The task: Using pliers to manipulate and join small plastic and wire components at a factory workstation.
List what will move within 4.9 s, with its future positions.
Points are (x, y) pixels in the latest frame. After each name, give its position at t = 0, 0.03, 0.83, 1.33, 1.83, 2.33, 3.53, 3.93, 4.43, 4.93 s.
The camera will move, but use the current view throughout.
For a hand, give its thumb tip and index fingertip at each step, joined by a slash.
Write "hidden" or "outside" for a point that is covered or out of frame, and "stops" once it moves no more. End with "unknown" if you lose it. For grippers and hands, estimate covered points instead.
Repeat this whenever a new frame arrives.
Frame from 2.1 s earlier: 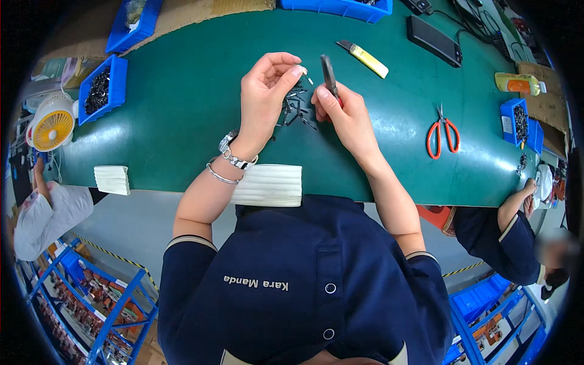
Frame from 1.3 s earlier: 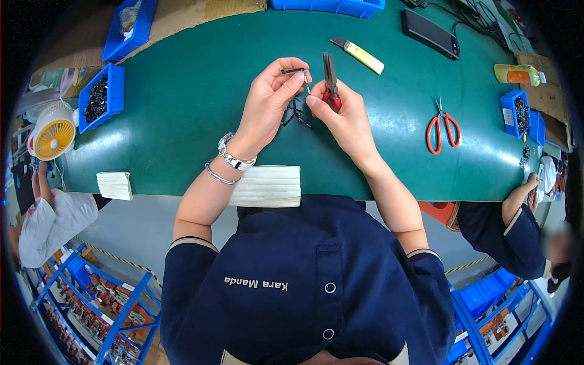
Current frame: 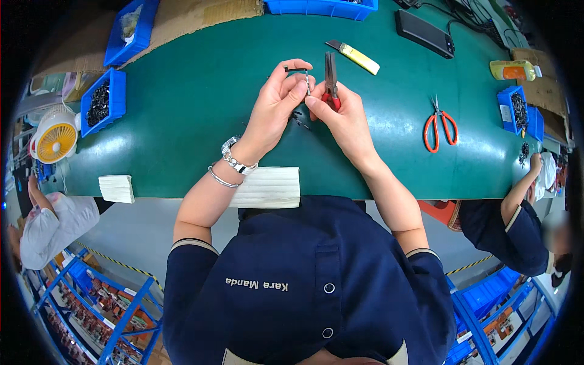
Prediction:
red-handled flat-nose pliers: (331, 89) (331, 88) (350, 73) (318, 87) (306, 96) (307, 94) (306, 95) (321, 92) (321, 86) (311, 89)
small black and silver flex strip: hidden hidden hidden (286, 68) (289, 71) (292, 69) (294, 67) (297, 77) (286, 71) (290, 70)
left hand: (302, 78)/(308, 67) (302, 78)/(308, 68) (282, 91)/(277, 84) (285, 71)/(282, 69) (288, 72)/(285, 68) (290, 72)/(280, 80) (291, 75)/(296, 76) (288, 72)/(294, 70) (295, 73)/(297, 64) (293, 74)/(291, 65)
right hand: (307, 99)/(312, 101) (307, 100)/(312, 101) (338, 69)/(335, 87) (316, 87)/(310, 110) (308, 96)/(306, 127) (305, 98)/(311, 116) (309, 93)/(311, 126) (310, 91)/(303, 111) (313, 90)/(308, 109) (310, 93)/(310, 113)

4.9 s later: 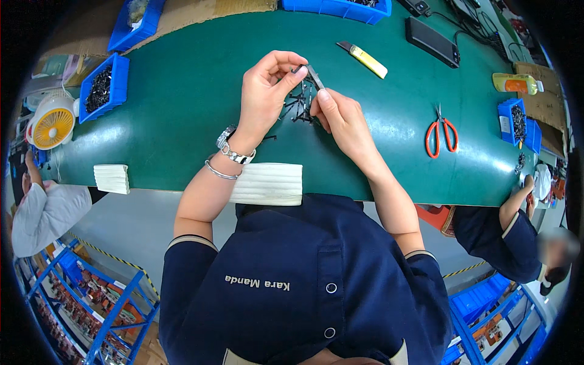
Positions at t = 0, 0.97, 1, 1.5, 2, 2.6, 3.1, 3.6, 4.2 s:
red-handled flat-nose pliers: (320, 88) (319, 87) (319, 87) (334, 89) (339, 90) (347, 77) (362, 56) (348, 73) (323, 87)
small black and silver flex strip: (301, 67) (304, 68) (304, 68) (305, 67) (311, 73) (317, 60) hidden hidden hidden
right hand: (320, 91)/(317, 112) (317, 91)/(318, 116) (317, 91)/(318, 116) (317, 91)/(316, 100) (316, 98)/(321, 98) (323, 81)/(327, 83) (346, 53)/(347, 71) (335, 75)/(332, 88) (324, 86)/(314, 111)

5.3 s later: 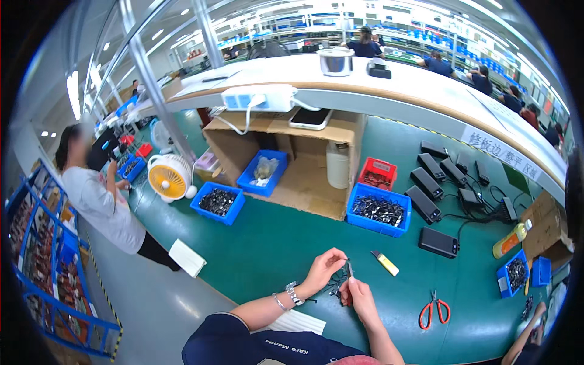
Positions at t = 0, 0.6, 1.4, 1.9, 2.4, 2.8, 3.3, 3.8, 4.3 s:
left hand: (344, 262)/(345, 259) (345, 263)/(347, 261) (343, 260)/(343, 258) (343, 262)/(343, 260) (344, 262)/(344, 260) (346, 264)/(346, 260) (352, 273)/(347, 265) (345, 265)/(346, 266) (344, 259)/(344, 259)

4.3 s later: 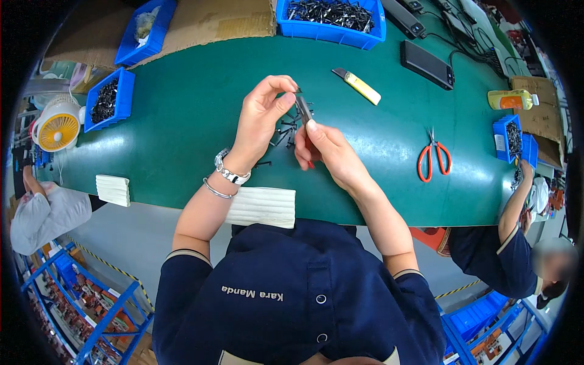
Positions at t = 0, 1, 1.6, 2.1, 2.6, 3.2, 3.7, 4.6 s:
red-handled flat-nose pliers: (308, 119) (315, 115) (315, 116) (313, 115) (309, 116) (309, 114) (330, 116) (327, 119)
left hand: (292, 91)/(292, 92) (296, 97)/(297, 87) (297, 101)/(296, 92) (296, 98)/(293, 92) (292, 98)/(288, 91) (288, 95)/(284, 88) (301, 101)/(303, 92) (300, 102)/(303, 94)
right hand: (308, 121)/(304, 149) (314, 117)/(313, 137) (312, 120)/(316, 137) (311, 118)/(312, 137) (310, 115)/(306, 142) (308, 116)/(309, 136) (309, 123)/(312, 126) (308, 126)/(313, 127)

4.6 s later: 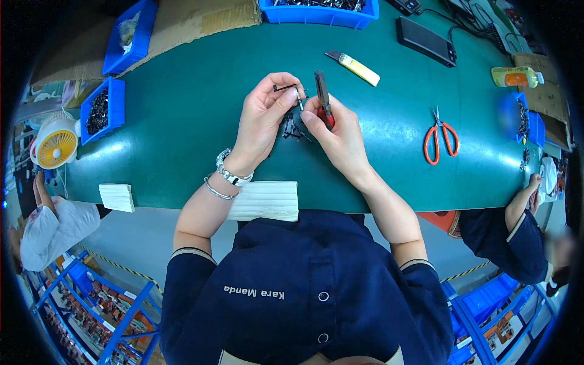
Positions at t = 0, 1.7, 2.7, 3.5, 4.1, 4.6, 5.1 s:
red-handled flat-nose pliers: (324, 105) (421, 101) (419, 99) (414, 106) (415, 95) (409, 102) (415, 99)
left hand: (292, 90)/(296, 81) (288, 117)/(284, 100) (292, 113)/(280, 89) (295, 120)/(291, 132) outside outside (468, 301)/(461, 286)
right hand: (304, 114)/(310, 114) (417, 107)/(429, 100) (418, 107)/(425, 102) (414, 113)/(420, 107) (418, 102)/(421, 96) (409, 110)/(417, 106) (415, 107)/(418, 103)

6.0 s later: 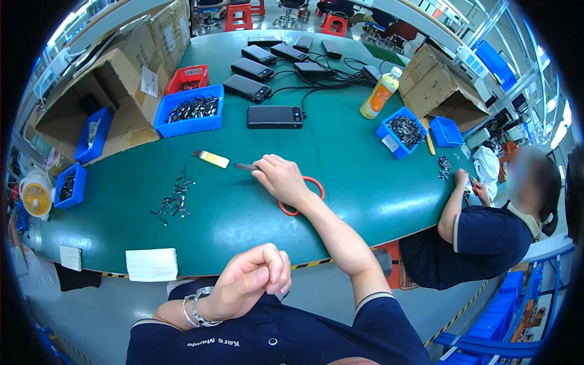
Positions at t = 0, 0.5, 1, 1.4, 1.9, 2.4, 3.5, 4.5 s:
red-handled flat-nose pliers: (252, 168) (254, 166) (257, 165) (255, 165) (254, 176) (232, 185) (220, 172) (221, 171)
left hand: (264, 270)/(270, 282) (277, 255)/(279, 267) (285, 259)/(288, 271) (253, 252)/(258, 262) (207, 243)/(209, 236) (185, 231)/(192, 190) (179, 199)/(177, 195) (175, 191)/(173, 189)

